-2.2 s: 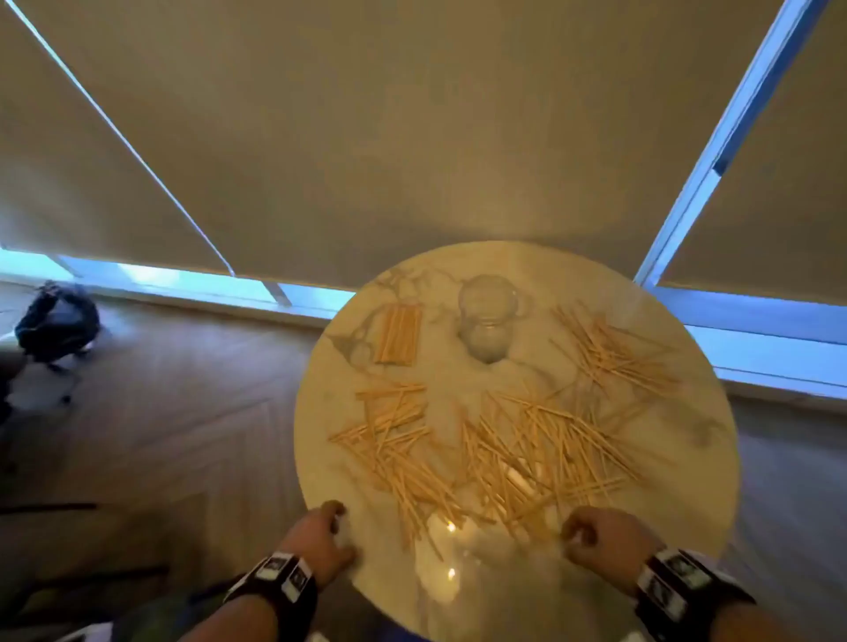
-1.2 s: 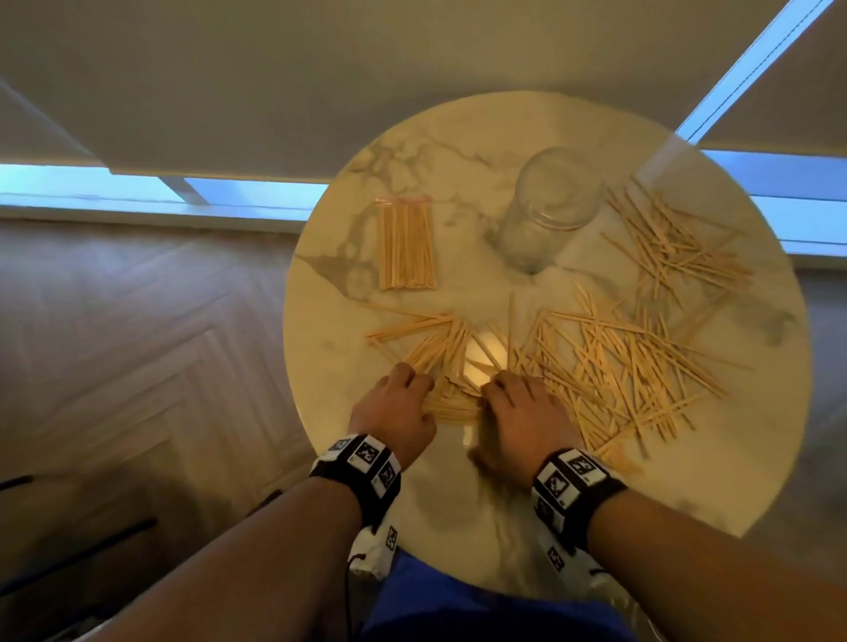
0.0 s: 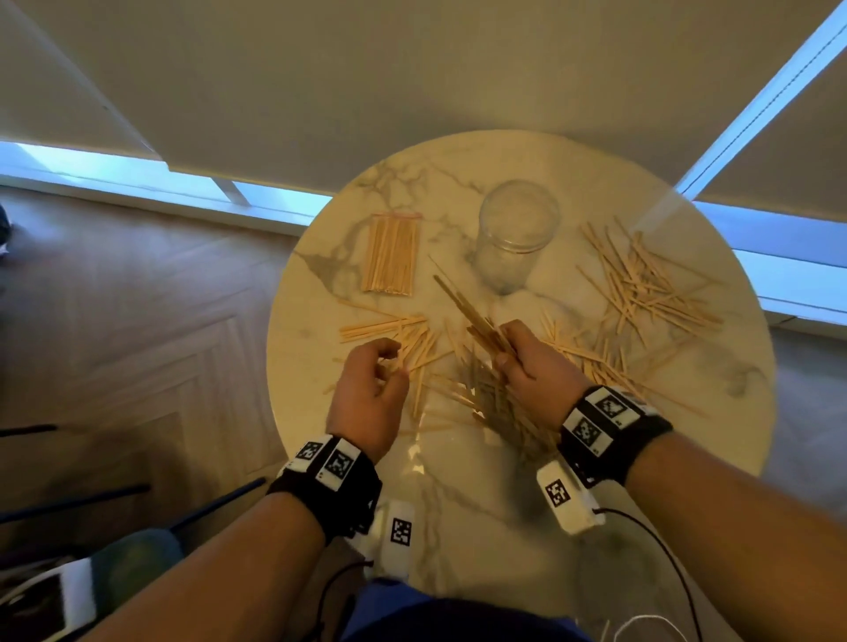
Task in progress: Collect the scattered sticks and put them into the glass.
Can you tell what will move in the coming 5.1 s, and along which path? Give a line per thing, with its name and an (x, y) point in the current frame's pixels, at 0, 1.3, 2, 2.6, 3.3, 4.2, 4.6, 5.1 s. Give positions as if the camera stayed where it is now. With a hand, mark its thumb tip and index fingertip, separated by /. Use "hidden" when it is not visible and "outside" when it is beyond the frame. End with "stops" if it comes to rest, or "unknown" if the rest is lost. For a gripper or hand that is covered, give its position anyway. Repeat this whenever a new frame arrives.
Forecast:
bunch of wooden sticks: (482, 326) (690, 146) (558, 257) (510, 298) (532, 213) (506, 247) stops
bunch of wooden sticks: (642, 285) (642, 285) (642, 285) (642, 285) (642, 285) (629, 282) (616, 301) (607, 279)
left hand: (403, 369)/(399, 345) (510, 271)/(581, 292) (529, 263)/(575, 252) (493, 312)/(506, 298) (519, 243)/(491, 187) (504, 398)/(503, 349) (514, 401)/(507, 362) (501, 393)/(498, 364)
right hand: (495, 356)/(496, 350) (715, 83)/(656, 184) (499, 251)/(513, 264) (476, 289)/(487, 273) (510, 189)/(525, 203) (661, 306)/(663, 280) (650, 332)/(643, 316) (597, 296)/(625, 280)

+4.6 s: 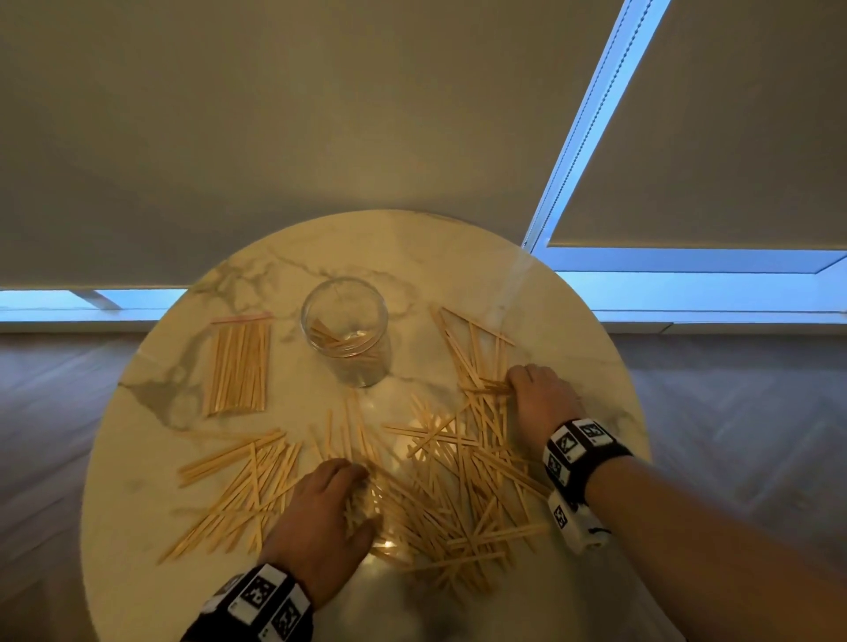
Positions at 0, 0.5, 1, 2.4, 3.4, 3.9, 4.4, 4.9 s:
bunch of wooden sticks: (482, 371) (466, 350) (437, 356) (347, 323) (185, 390) (314, 324) (330, 302) hidden
left hand: (379, 524)/(370, 473) (364, 517)/(361, 478) (373, 545)/(380, 482) (296, 391)/(338, 386) (330, 401)/(379, 430) (286, 339)/(303, 354) (346, 345)/(307, 290) (298, 423)/(283, 367)
right hand: (517, 399)/(509, 383) (459, 373)/(485, 348) (462, 383)/(456, 363) (348, 275)/(384, 344) (181, 344)/(268, 397) (300, 293)/(317, 314) (306, 304)/(332, 314) (405, 350)/(421, 352)

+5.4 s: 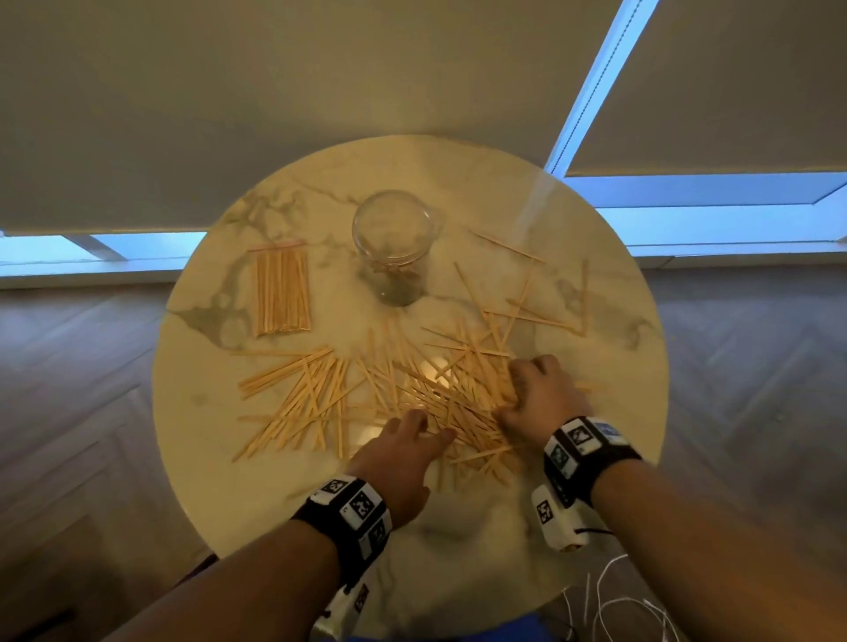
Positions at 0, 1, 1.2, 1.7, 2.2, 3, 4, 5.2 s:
bunch of wooden sticks: (487, 387) (447, 367) (440, 352) (422, 354) (457, 300) (483, 303) (480, 233) (506, 64)
left hand: (426, 483)/(454, 425) (408, 462)/(399, 424) (401, 436)/(395, 406) (412, 391)/(408, 398) (460, 389)/(462, 426) (420, 367)/(431, 374) (373, 197)/(413, 203) (405, 276)/(459, 275)
right hand: (492, 411)/(512, 364) (468, 384)/(465, 366) (454, 372)/(459, 366) (426, 367)/(434, 369) (437, 297)/(438, 311) (461, 300)/(459, 318) (463, 212)/(459, 264) (465, 89)/(434, 113)

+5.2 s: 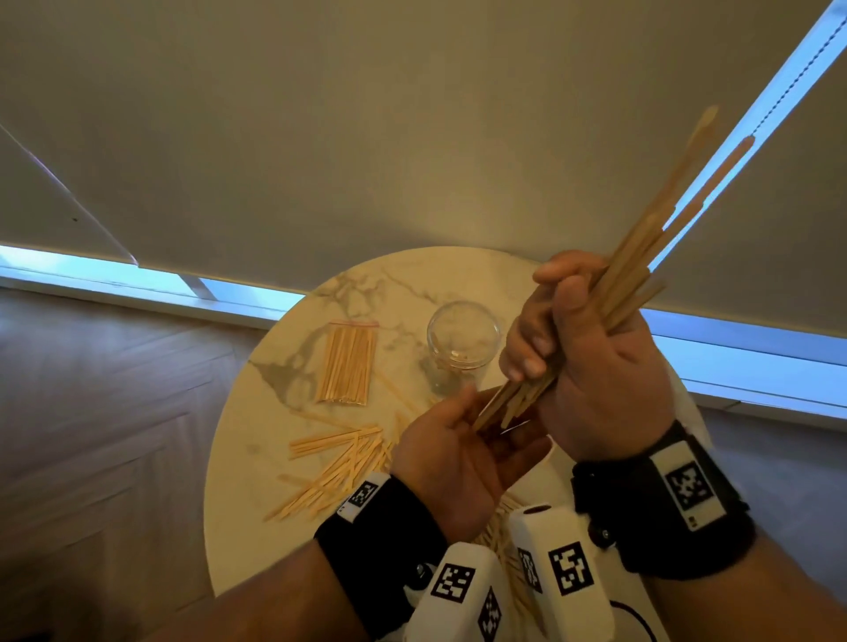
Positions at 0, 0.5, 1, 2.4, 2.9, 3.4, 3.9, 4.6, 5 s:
bunch of wooden sticks: (609, 291) (538, 366) (515, 341) (471, 330) hidden hidden hidden hidden hidden
bunch of wooden sticks: hidden hidden hidden hidden (455, 488) (467, 505) (456, 503) (449, 476) (448, 465)
left hand: (473, 388)/(522, 396) (512, 379)/(530, 384) (473, 365)/(500, 372) (458, 359)/(442, 311) (366, 508)/(351, 434) (396, 530)/(396, 486) (410, 572)/(413, 508) (374, 541)/(392, 479) (382, 520)/(381, 469)
right hand: (565, 276)/(536, 285) (488, 347)/(503, 295) (466, 319)/(484, 347) (435, 338)/(460, 313) (557, 412)/(563, 379) (513, 515)/(528, 476) (486, 553)/(489, 515) (463, 524)/(468, 481) (467, 496)/(469, 483)

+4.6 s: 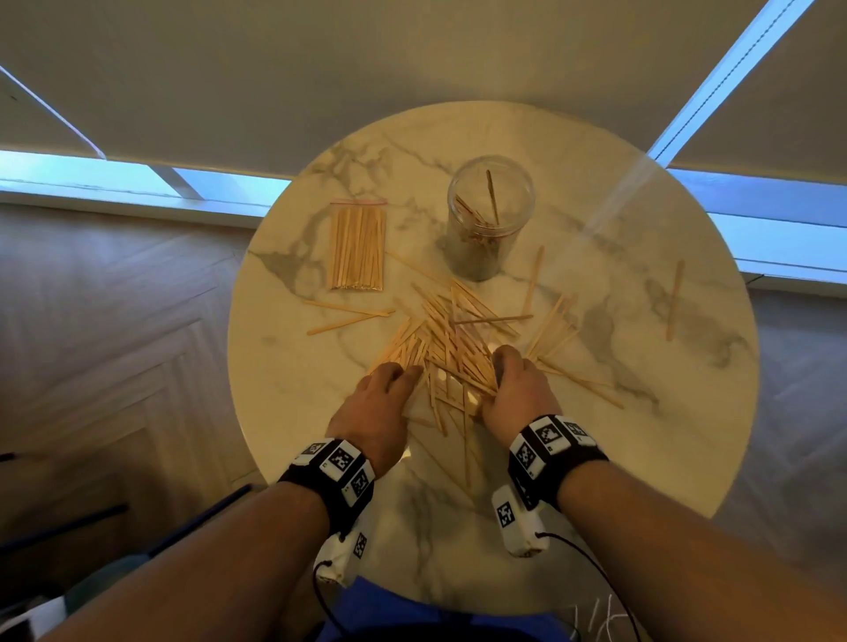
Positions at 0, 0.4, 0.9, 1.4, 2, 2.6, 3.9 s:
bunch of wooden sticks: (474, 355) (473, 345) (445, 309) (460, 293) (568, 126) (523, 176) (486, 202)
left hand: (405, 417)/(417, 360) (411, 397)/(406, 350) (419, 290)/(376, 238) (448, 270)/(449, 250) (451, 215)/(514, 243) (486, 209)/(514, 218) (487, 236)/(442, 169)
right hand: (491, 397)/(495, 359) (495, 372)/(496, 360) (466, 344)/(458, 331) (451, 314)/(450, 323) (535, 105)/(525, 98) (467, 176)/(488, 187) (536, 163)/(535, 146)

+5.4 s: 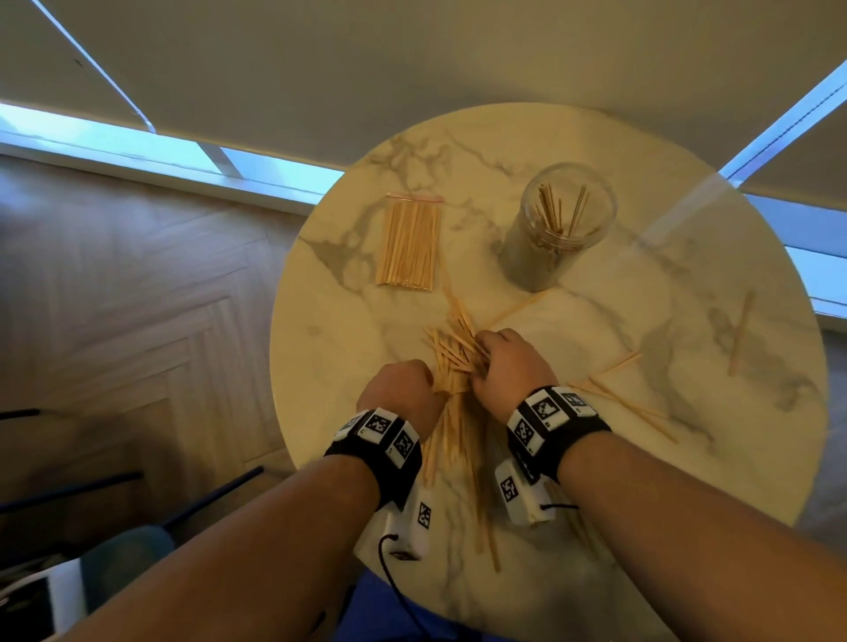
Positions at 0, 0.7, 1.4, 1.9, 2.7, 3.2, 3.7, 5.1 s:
bunch of wooden sticks: (459, 371) (462, 349) (534, 270) (650, 221) (748, 151) (752, 166) (780, 146) (625, 169)
left hand: (442, 388)/(429, 387) (450, 420)/(457, 398) (440, 336)/(439, 327) (527, 303)/(526, 305) (541, 240)/(587, 269) (558, 225)/(625, 228) (557, 221)/(621, 236) (572, 216)/(608, 249)
right hand: (474, 373)/(477, 342) (467, 366)/(477, 342) (524, 283)/(525, 257) (636, 183)/(626, 192) (791, 63)/(762, 75) (843, 65)/(807, 68) outside/(819, 56) (631, 67)/(602, 149)

